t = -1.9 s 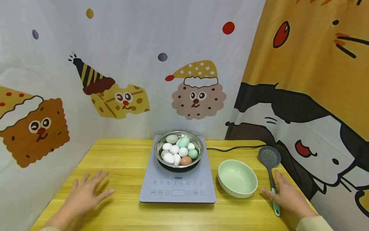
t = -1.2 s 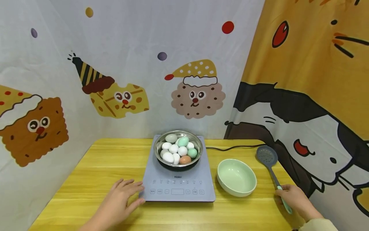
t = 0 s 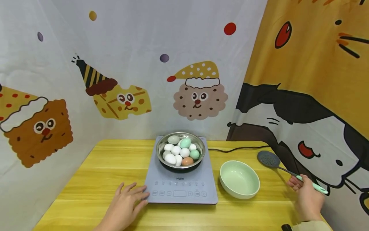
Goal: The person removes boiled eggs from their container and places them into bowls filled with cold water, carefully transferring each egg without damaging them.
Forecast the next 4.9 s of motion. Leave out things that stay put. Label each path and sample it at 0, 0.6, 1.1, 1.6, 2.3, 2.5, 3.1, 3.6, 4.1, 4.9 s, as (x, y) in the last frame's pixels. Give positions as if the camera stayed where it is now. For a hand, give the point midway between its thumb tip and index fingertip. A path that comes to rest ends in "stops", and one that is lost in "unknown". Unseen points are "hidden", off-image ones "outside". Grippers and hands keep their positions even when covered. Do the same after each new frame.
gray slotted spoon with mint handle: (287, 171) (250, 146) (199, 150) (196, 159) (201, 156) (204, 156) (200, 159) (205, 157) (225, 157) (271, 182)
white egg: (170, 158) (170, 158) (170, 158) (171, 159) (174, 160) (175, 161) (173, 160) (176, 160) (193, 156) (235, 178)
right hand: (304, 174) (266, 148) (210, 156) (209, 164) (217, 161) (221, 161) (217, 160) (224, 153) (247, 153) (294, 182)

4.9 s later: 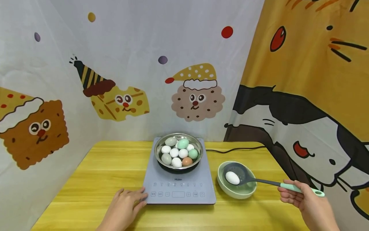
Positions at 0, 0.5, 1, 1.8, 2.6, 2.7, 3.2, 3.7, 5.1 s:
gray slotted spoon with mint handle: (267, 182) (264, 183) (262, 185) (253, 184) (226, 153) (218, 151) (196, 162) (194, 159) (205, 158)
right hand: (289, 181) (286, 185) (280, 188) (260, 207) (244, 162) (233, 161) (204, 174) (202, 165) (223, 155)

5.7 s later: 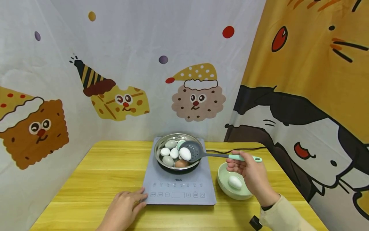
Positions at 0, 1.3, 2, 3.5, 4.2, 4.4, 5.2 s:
gray slotted spoon with mint handle: (215, 155) (272, 175) (265, 179) (249, 181) (253, 174) (253, 171) (190, 161)
white egg: (185, 153) (236, 164) (231, 172) (226, 181) stops
right hand: (236, 152) (295, 177) (285, 188) (254, 208) (260, 202) (262, 192) (199, 173)

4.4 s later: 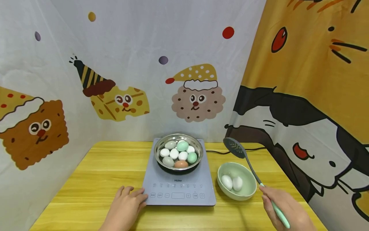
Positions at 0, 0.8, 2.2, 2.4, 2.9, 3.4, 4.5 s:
gray slotted spoon with mint handle: (253, 172) (190, 163) (196, 163) (193, 161) (200, 159) (209, 159) (242, 164)
pale gray egg: (168, 162) (168, 162) (169, 161) (168, 160) (167, 158) (177, 158) (205, 157)
right hand: (262, 193) (199, 174) (209, 173) (208, 168) (219, 157) (229, 155) (266, 159)

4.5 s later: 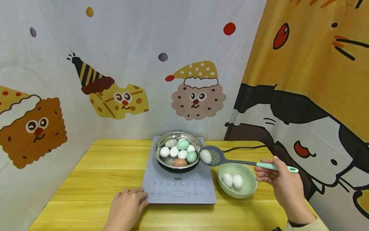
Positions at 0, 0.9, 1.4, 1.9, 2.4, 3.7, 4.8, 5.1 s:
gray slotted spoon with mint handle: (243, 162) (271, 179) (267, 180) (266, 175) (267, 175) (218, 148) (193, 163) (195, 166)
pale gray egg: (206, 156) (236, 165) (236, 167) (234, 177) stops
right hand: (268, 158) (298, 183) (288, 185) (284, 186) (282, 186) (238, 156) (206, 173) (210, 177)

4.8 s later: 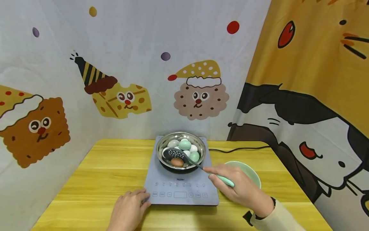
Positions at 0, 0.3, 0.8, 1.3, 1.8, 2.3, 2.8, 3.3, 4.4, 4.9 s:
gray slotted spoon with mint handle: (195, 164) (197, 167) (199, 157) (205, 154) (216, 149) (227, 148) (240, 153) (267, 169) (264, 180) (253, 182)
brown egg: (177, 162) (177, 162) (171, 159) (174, 153) (185, 147) (197, 144) (207, 148) (230, 160) (229, 174) (229, 178)
right hand: (208, 175) (212, 179) (219, 155) (226, 152) (235, 148) (248, 147) (262, 151) (292, 169) (282, 189) (262, 209)

